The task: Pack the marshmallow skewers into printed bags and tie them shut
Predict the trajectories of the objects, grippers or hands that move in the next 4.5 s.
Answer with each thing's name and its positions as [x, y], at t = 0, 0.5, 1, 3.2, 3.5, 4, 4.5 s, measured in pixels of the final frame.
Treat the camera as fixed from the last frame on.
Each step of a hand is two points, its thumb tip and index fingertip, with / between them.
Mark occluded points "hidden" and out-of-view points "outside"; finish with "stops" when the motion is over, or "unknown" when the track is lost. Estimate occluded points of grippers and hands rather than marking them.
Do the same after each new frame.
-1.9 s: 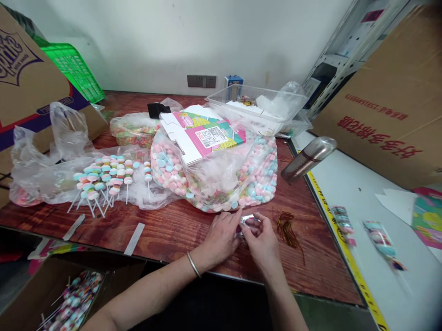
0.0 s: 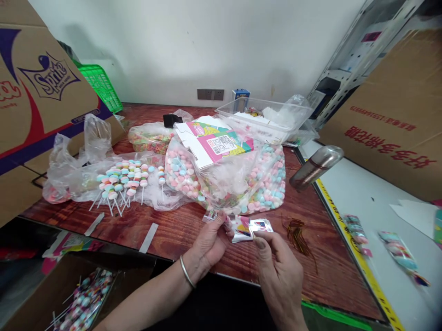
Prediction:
printed clear candy bag: [231, 226] [224, 222] [144, 212] [206, 207] [212, 210] [227, 219] [225, 208]
marshmallow skewer: hidden hidden hidden [221, 229] [223, 227] [228, 220] [226, 208]
left hand: [227, 212]/[223, 217] [222, 215]/[220, 215] [135, 206]/[133, 212] [211, 193]/[208, 197] [217, 197]/[215, 201] [236, 210]/[236, 217] [242, 219]/[248, 222]
right hand: [255, 237]/[254, 237] [234, 229]/[232, 224] [162, 207]/[162, 200] [232, 258]/[233, 268] [235, 255]/[234, 264] [235, 239]/[230, 240] [240, 237]/[236, 232]

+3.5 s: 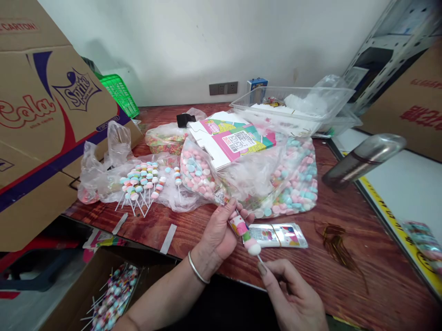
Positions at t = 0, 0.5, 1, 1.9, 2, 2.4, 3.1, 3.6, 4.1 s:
printed clear candy bag: [231, 214] [250, 225] [247, 212] [266, 219] [268, 220] [277, 223] [306, 250] [309, 243] [297, 225]
marshmallow skewer: [245, 234] [250, 226] [247, 212] [266, 219] [268, 220] [278, 225] [306, 250] [309, 243] [297, 225]
gold twist tie: hidden hidden hidden hidden hidden hidden [372, 278] [287, 247] [285, 243]
left hand: [237, 200]/[235, 205] [260, 216]/[260, 224] [268, 225]/[274, 229] [285, 247]/[286, 248] [287, 245]/[287, 244] [286, 250]/[288, 255] [274, 243]/[287, 248] [281, 246]/[292, 241] [294, 242]/[294, 244]
right hand: [261, 267]/[261, 276] [260, 248]/[253, 248] [266, 245]/[260, 238] [283, 254]/[276, 260] [286, 255]/[278, 256] [305, 270]/[296, 275] [370, 279]/[364, 281] [290, 256]/[287, 260] [290, 245]/[285, 241]

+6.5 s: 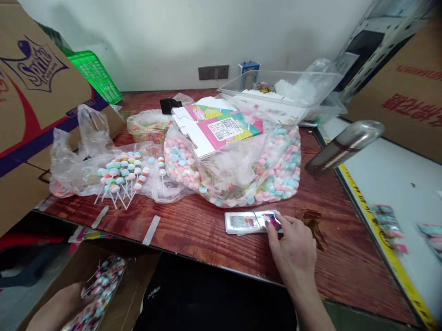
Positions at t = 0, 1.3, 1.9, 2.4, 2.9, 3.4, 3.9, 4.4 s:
printed clear candy bag: [252, 222] [263, 220] [262, 220] [301, 214] [258, 223] [246, 224] [236, 218] [175, 212]
left hand: [105, 290]/[87, 301] [256, 236]/[263, 217] [256, 232]/[263, 218] [270, 245]/[269, 221] [264, 214]/[256, 217] [241, 207]/[235, 213] [234, 207]/[229, 211] [163, 205]/[168, 210]
right hand: [270, 221]/[273, 217] [274, 220]/[290, 210] [262, 226]/[268, 210] [312, 217]/[309, 219] [278, 232]/[277, 230] [281, 234]/[270, 246] [255, 232]/[252, 223] [176, 216]/[172, 210]

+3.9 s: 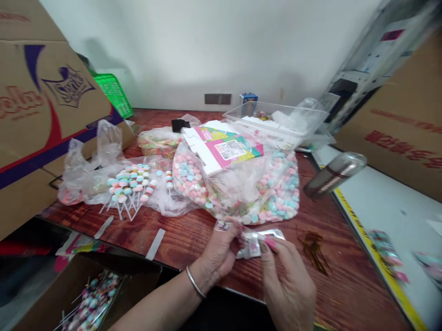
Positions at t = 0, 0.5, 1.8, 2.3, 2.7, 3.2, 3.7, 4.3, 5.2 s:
printed clear candy bag: [245, 235] [185, 225] [181, 208] [222, 224] [228, 225] [234, 228] [239, 230] [244, 230] [238, 230]
marshmallow skewer: hidden hidden hidden hidden hidden [250, 254] [252, 251] [254, 251] [247, 245]
left hand: [244, 223]/[237, 227] [175, 217]/[178, 223] [170, 201]/[171, 203] [219, 213]/[217, 212] [230, 208]/[228, 212] [239, 213]/[239, 217] [241, 211]/[242, 220] [245, 211]/[249, 221] [236, 207]/[246, 219]
right hand: [265, 250]/[261, 241] [188, 230]/[183, 223] unknown

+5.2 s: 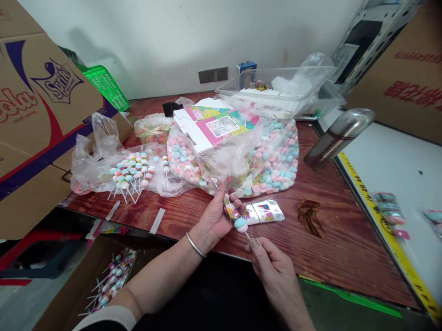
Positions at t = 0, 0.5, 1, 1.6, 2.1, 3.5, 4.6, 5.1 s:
printed clear candy bag: [227, 201] [234, 205] [232, 203] [233, 204] [238, 200] [249, 196] [283, 203] [281, 194]
marshmallow skewer: [234, 213] [236, 209] [235, 211] [234, 207] [238, 200] [249, 198] [283, 203] [281, 194]
gold twist tie: hidden hidden hidden hidden hidden hidden [290, 203] [260, 205]
left hand: [223, 180]/[233, 190] [235, 189]/[244, 196] [232, 185]/[233, 192] [229, 185]/[235, 194] [257, 211]/[263, 218] [264, 219]/[262, 222] [260, 204]/[268, 208] [260, 202]/[264, 201]
right hand: [251, 240]/[247, 254] [249, 234]/[245, 240] [254, 235]/[249, 253] [247, 238]/[245, 237] [256, 225]/[249, 220] [302, 231]/[292, 233] [300, 213]/[295, 216] [265, 208]/[264, 208]

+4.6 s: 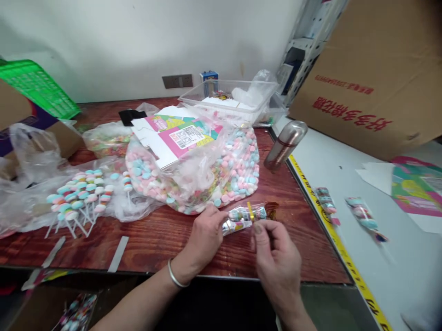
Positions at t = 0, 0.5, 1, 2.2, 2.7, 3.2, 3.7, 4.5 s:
printed clear candy bag: [245, 214] [243, 205] [242, 203] [251, 277] [36, 307] hidden hidden hidden
marshmallow skewer: [245, 214] [243, 205] [242, 203] [251, 277] [36, 307] hidden hidden hidden
gold twist tie: [251, 213] [226, 219] [227, 218] hidden hidden hidden hidden hidden
printed clear candy bag: hidden hidden hidden [223, 223] [223, 223] [223, 223] [237, 220] [260, 222]
left hand: [225, 218]/[233, 221] [226, 216]/[229, 214] [226, 220]/[232, 215] [262, 291]/[277, 280] [69, 296]/[57, 309] [84, 265]/[83, 259] [224, 238]/[227, 213] [231, 238]/[227, 222]
right hand: [259, 224]/[256, 226] [230, 222]/[230, 221] [231, 219]/[230, 223] unknown

